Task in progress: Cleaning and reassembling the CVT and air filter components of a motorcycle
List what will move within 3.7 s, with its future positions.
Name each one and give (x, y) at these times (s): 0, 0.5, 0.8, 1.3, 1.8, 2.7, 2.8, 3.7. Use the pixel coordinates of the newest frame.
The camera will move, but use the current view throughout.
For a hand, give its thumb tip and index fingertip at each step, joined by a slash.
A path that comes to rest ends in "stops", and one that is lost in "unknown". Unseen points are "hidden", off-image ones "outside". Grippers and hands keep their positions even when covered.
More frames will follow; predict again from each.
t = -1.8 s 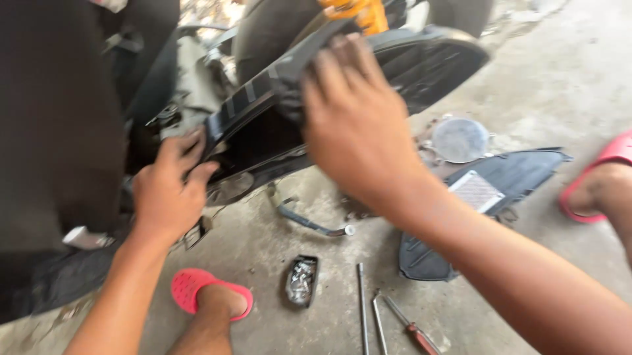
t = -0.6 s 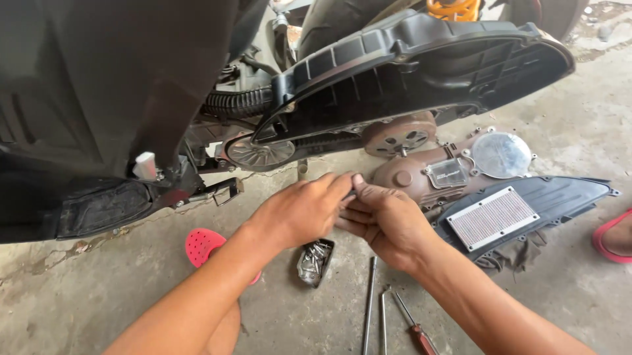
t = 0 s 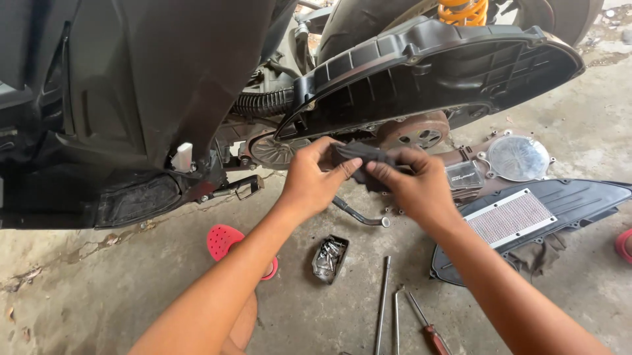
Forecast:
black cleaning rag: (363, 161) (382, 152) (372, 150) (344, 146) (353, 138) (389, 139) (383, 145) (346, 146)
left hand: (356, 161)/(349, 155) (370, 139)/(365, 134) (366, 154)/(371, 132) (353, 156)/(346, 144) (355, 148)/(354, 138) (391, 141)/(370, 119) (371, 141)/(371, 131) (346, 159)/(324, 138)
right hand: (374, 168)/(374, 164) (391, 122)/(390, 142) (379, 157)/(383, 143) (390, 151)/(387, 141) (403, 139)/(399, 116) (429, 125)/(433, 112) (433, 123)/(436, 112) (434, 125)/(437, 113)

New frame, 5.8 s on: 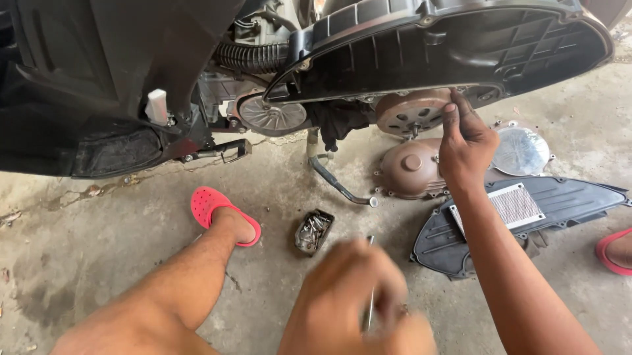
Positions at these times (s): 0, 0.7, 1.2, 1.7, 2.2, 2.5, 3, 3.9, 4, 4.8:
black cleaning rag: (338, 119) (338, 119) (341, 111) (344, 111) (294, 135) (313, 125) (353, 116) (357, 115) (359, 117) (255, 134)
left hand: (381, 311)/(387, 310) (225, 210)/(232, 200) (351, 133)/(325, 102) (345, 123)/(343, 118) (293, 144)/(297, 146) (335, 140)/(324, 129) (382, 133)/(372, 114) (395, 131)/(388, 117) (397, 131)/(391, 118) (260, 142)/(248, 137)
right hand: (448, 110)/(452, 97) (448, 103)/(452, 90) (441, 102)/(446, 89) (441, 104)/(446, 90) (442, 103)/(446, 88) (438, 104)/(443, 90) (442, 107)/(449, 87) (441, 123)/(449, 88) (442, 123)/(451, 88) (437, 128)/(440, 99)

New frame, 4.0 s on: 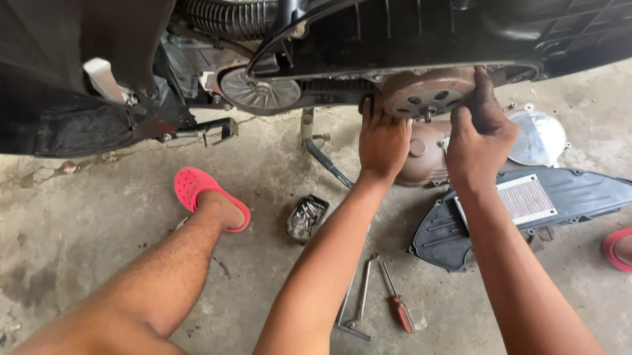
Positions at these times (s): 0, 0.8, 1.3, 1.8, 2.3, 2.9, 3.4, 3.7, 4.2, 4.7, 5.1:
black cleaning rag: (368, 103) (238, 119) (251, 123) (251, 117) (259, 119) (278, 121) (304, 117) (314, 122) (314, 112) (341, 109) (339, 111)
left hand: (408, 116)/(402, 101) (251, 123)/(237, 117) (296, 131)/(258, 114) (303, 123)/(279, 103) (283, 128)/(269, 99) (298, 132)/(279, 103) (334, 140)/(319, 107) (331, 119)/(297, 98) (339, 125)/(313, 95) (358, 142)/(364, 106) (366, 135)/(364, 100)
right hand: (465, 112)/(481, 69) (458, 117)/(465, 82) (454, 124)/(469, 81) (456, 123)/(474, 79) (452, 124)/(472, 79) (453, 124)/(472, 75) (452, 123)/(467, 75) (450, 118)/(471, 77) (454, 122)/(471, 78) stops

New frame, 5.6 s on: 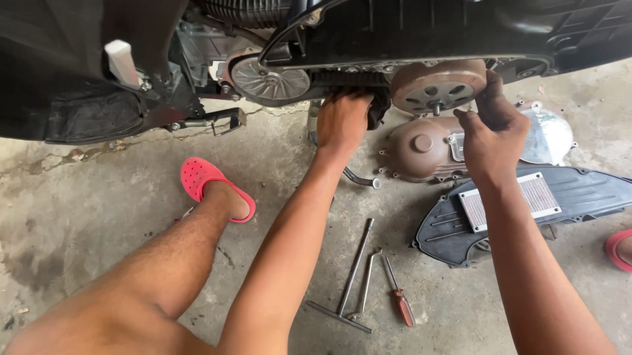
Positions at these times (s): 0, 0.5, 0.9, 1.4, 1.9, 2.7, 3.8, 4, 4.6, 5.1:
black cleaning rag: (369, 105) (335, 169) (310, 194) (322, 214) stops
metal T-handle socket wrench: (354, 274) (354, 274) (354, 274) (354, 289) (353, 279) (363, 220) (424, 249) (435, 240) (380, 228) (354, 220)
left hand: (362, 107)/(365, 106) (327, 155)/(331, 154) (336, 211)/(341, 194) (363, 246)/(355, 243) (359, 243)/(358, 235) (339, 129)/(339, 130) (306, 17)/outside (304, 19)/outside (293, 47)/outside (283, 51)/(294, 3)
right hand: (465, 118)/(487, 71) (447, 131)/(480, 74) (408, 158)/(447, 117) (366, 253)/(378, 243) (368, 267)/(369, 259) (445, 276)/(405, 212) (450, 285)/(426, 260) (455, 277)/(433, 258) (393, 244)/(382, 233) (362, 240)/(353, 235)

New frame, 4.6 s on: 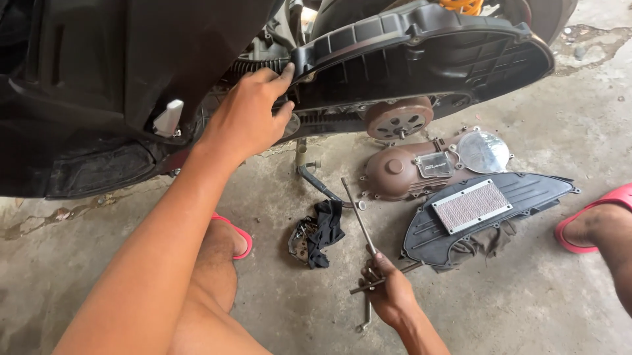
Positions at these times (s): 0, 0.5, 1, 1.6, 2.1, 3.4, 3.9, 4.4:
metal T-handle socket wrench: (368, 242) (345, 241) (341, 237) stops
black air filter cover with filter element: (478, 211) (478, 211) (478, 211) (478, 211) (474, 215) (573, 161) (544, 124) (347, 152)
left hand: (286, 104)/(290, 69) (276, 107)/(281, 73) (275, 109)/(281, 71) (277, 116)/(280, 71) (283, 120)/(283, 69) (406, 231)/(410, 166) (472, 239)/(420, 83) (378, 207)/(395, 187)
right hand: (381, 256)/(369, 249) (352, 260)/(343, 257) (345, 278)/(337, 283) (412, 198)/(400, 207) (453, 237)/(447, 245) (466, 205)/(490, 202) (409, 229)/(428, 227) (446, 211)/(423, 192)

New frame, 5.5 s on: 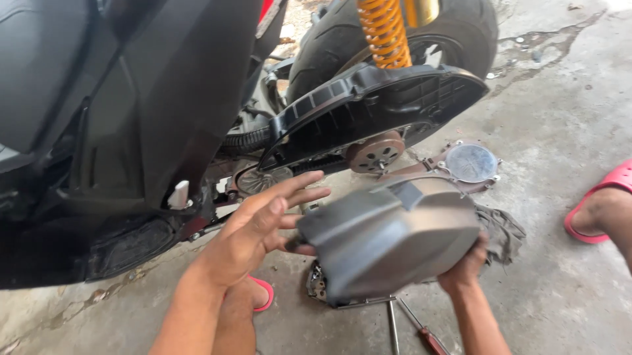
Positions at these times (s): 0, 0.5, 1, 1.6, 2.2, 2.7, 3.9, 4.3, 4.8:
black air filter cover with filter element: (393, 235) (368, 120) (372, 153) (363, 138) (364, 133) stops
left hand: (282, 203)/(318, 179) (239, 181)/(266, 188) (247, 179)/(261, 178) (233, 164)/(245, 159) (234, 164)/(243, 164) (233, 162)/(245, 164) (236, 159)/(248, 161) stops
right hand: (485, 222)/(464, 205) (523, 21)/(512, 23) (482, 98)/(476, 102) (477, 96)/(456, 101) (477, 78)/(454, 90) (479, 74)/(464, 86) (471, 83)/(464, 95) (469, 83)/(468, 90) (457, 132)/(462, 72)

